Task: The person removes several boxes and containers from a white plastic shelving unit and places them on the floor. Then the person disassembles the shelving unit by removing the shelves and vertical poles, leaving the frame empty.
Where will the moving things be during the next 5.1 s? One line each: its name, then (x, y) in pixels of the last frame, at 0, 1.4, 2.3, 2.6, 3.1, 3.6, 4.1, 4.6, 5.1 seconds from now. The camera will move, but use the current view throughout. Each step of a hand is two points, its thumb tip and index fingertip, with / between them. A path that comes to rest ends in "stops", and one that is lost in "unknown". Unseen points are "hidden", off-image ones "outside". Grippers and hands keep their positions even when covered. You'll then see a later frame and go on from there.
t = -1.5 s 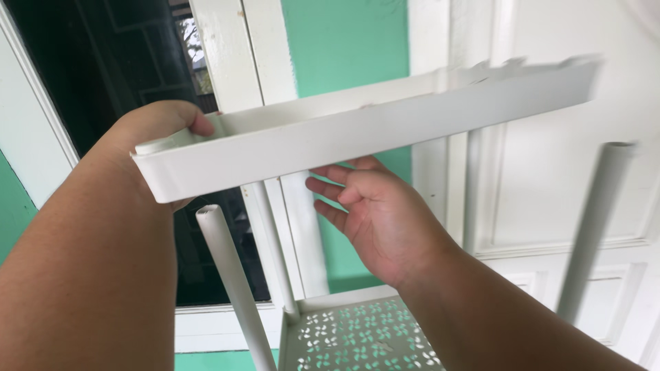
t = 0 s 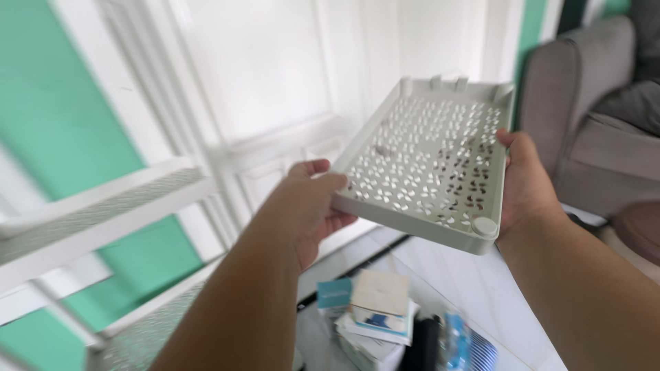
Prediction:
white perforated plastic tray: (428, 160) (514, 281) (519, 329) (519, 329) hidden hidden hidden hidden hidden
white plastic pole: hidden hidden hidden hidden hidden (178, 153) (199, 160) (184, 106) (199, 108)
left hand: (340, 172)/(330, 165) (469, 302)/(443, 286) (472, 314)/(461, 304) (466, 286)/(467, 277) (200, 197)/(189, 181) (175, 228)/(187, 232) (202, 205)/(212, 207) (215, 227)/(224, 234) (238, 237)/(234, 234)
right hand: (499, 134)/(459, 134) (558, 314)/(552, 329) outside (563, 336)/(583, 332) (308, 183)/(299, 169) (200, 162)/(195, 146) (208, 142)/(225, 159) (212, 151)/(226, 167) (221, 150)/(227, 168)

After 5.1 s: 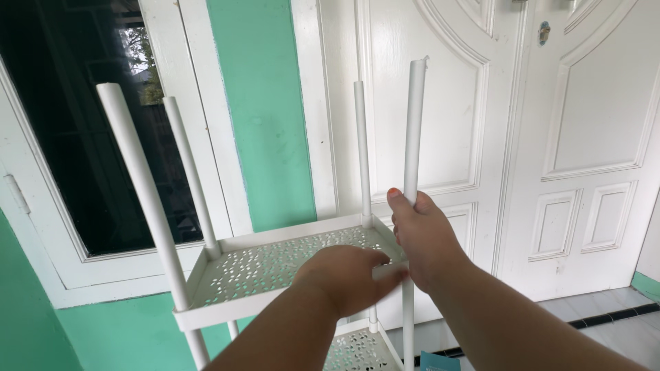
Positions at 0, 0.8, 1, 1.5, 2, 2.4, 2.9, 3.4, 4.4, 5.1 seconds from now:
white plastic pole: (412, 160) (408, 94) (415, 128) (315, 176) (272, 256) (282, 253) stops
white plastic pole: (363, 149) (363, 149) (363, 149) (363, 149) (363, 149) (363, 149) (357, 135) (360, 134) (357, 131) (362, 137)
left hand: (393, 271)/(380, 266) (387, 285)/(379, 263) (389, 289)/(379, 265) (340, 182)/(339, 200) (338, 210)/(329, 198) (355, 231)/(338, 210) stops
right hand: (391, 191)/(388, 207) (387, 152)/(391, 162) (397, 170)/(391, 170) (350, 209)/(352, 205) (347, 230)/(356, 228) (360, 196)/(367, 169) (351, 160)/(359, 176) (354, 175)/(365, 177) (348, 166)/(372, 159) (349, 167)/(359, 175)

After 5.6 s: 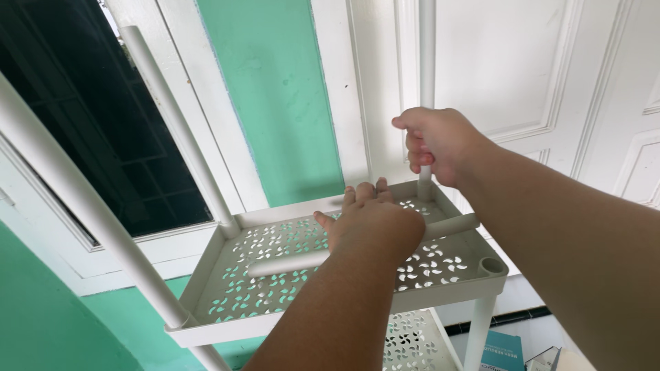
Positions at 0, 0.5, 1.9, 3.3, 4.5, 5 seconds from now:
white plastic pole: (427, 82) (428, 87) (330, 178) (320, 232) stops
white plastic pole: (80, 196) (80, 196) (80, 196) (50, 188) (103, 182) (89, 184)
left hand: (398, 218)/(379, 181) (399, 219)/(377, 184) (294, 185)/(270, 164) (226, 266)/(226, 257) (151, 260)/(200, 254) (211, 285)/(226, 258)
right hand: (398, 122)/(416, 133) (410, 133)/(406, 138) (380, 193)/(378, 194) (111, 230)/(156, 244) (173, 279)/(187, 266) (112, 222)/(154, 246)

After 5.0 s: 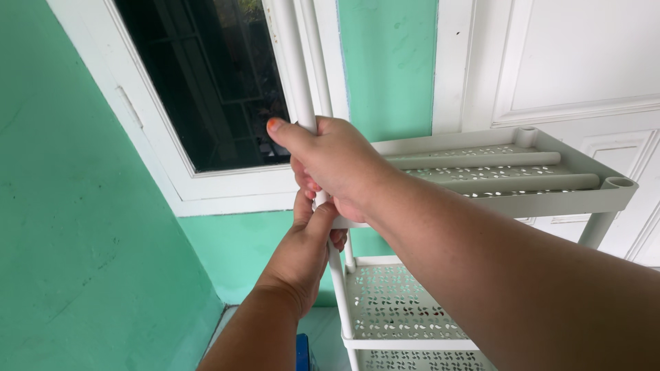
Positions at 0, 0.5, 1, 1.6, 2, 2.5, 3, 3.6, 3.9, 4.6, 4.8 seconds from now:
white plastic pole: (297, 77) (297, 92) (285, 79) (279, 51) (288, 40) (286, 68) (358, 145) (463, 156) (526, 162) stops
white plastic pole: (319, 67) (319, 67) (319, 67) (319, 67) (319, 67) (319, 67) (319, 67) (319, 67) (313, 77) (305, 58) (305, 57)
left hand: (336, 200)/(338, 186) (335, 203)/(330, 181) (336, 204)/(327, 185) (328, 199)/(331, 188) (331, 198)/(335, 198) (332, 200)/(327, 194) (330, 202)/(324, 191) (332, 187)/(334, 166) (341, 194)/(344, 192) (335, 193)/(334, 178) (334, 199)/(335, 185)
right hand: (275, 127)/(301, 155) (279, 129)/(292, 155) (277, 132)/(311, 147) (277, 146)/(304, 167) (283, 148)/(319, 164) (284, 116)/(305, 136) (382, 145)/(392, 147) (388, 145)/(387, 141) (321, 128)/(315, 124) (292, 117)/(307, 128) (297, 124)/(318, 135)

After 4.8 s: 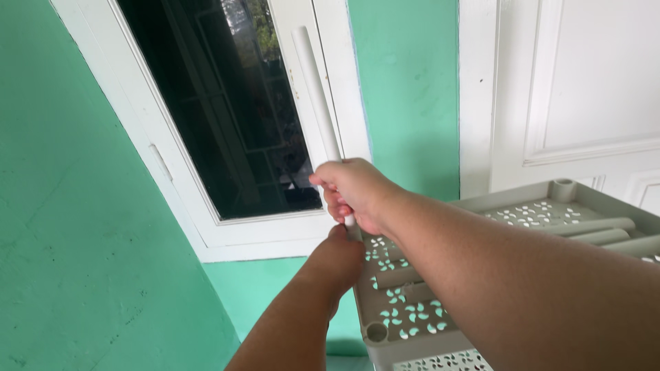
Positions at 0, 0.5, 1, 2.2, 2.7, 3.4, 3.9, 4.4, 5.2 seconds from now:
white plastic pole: (323, 118) (320, 116) (319, 118) (325, 128) (324, 129) (321, 136) (323, 132) (324, 131) (374, 124)
right hand: (316, 177)/(337, 186) (310, 166)/(320, 181) (314, 175)/(334, 184) (312, 178)/(336, 186) (315, 172)/(319, 184) (315, 180)/(318, 186) (307, 169)/(325, 186) (323, 203)/(329, 194) (394, 173)/(384, 156)

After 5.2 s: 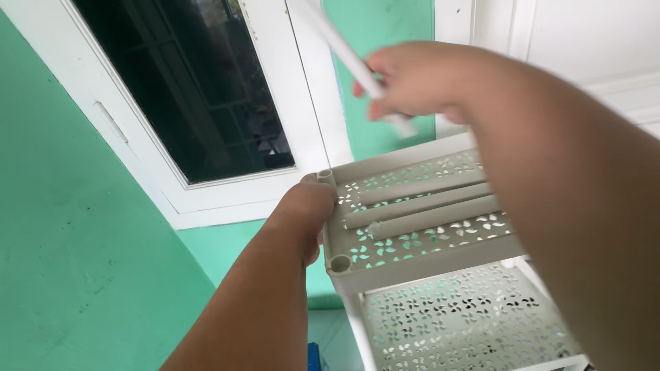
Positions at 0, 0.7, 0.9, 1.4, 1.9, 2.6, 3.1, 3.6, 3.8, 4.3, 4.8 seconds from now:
white plastic pole: (454, 212) (424, 184) (424, 178) hidden hidden hidden hidden hidden hidden hidden hidden
white plastic pole: (433, 202) (421, 176) (415, 168) hidden hidden hidden hidden hidden hidden hidden hidden
white plastic pole: (433, 184) (419, 168) (413, 160) hidden hidden hidden hidden hidden hidden hidden hidden
white plastic pole: (351, 60) (393, 171) (386, 166) outside outside outside outside outside outside hidden hidden
left hand: (328, 197)/(334, 180) (286, 190)/(316, 165) (281, 172)/(302, 139) (499, 29)/outside outside outside outside outside outside outside outside
right hand: (375, 117)/(363, 99) (488, 206)/(476, 182) (483, 197)/(475, 162) outside outside outside outside outside outside outside outside/(627, 198)

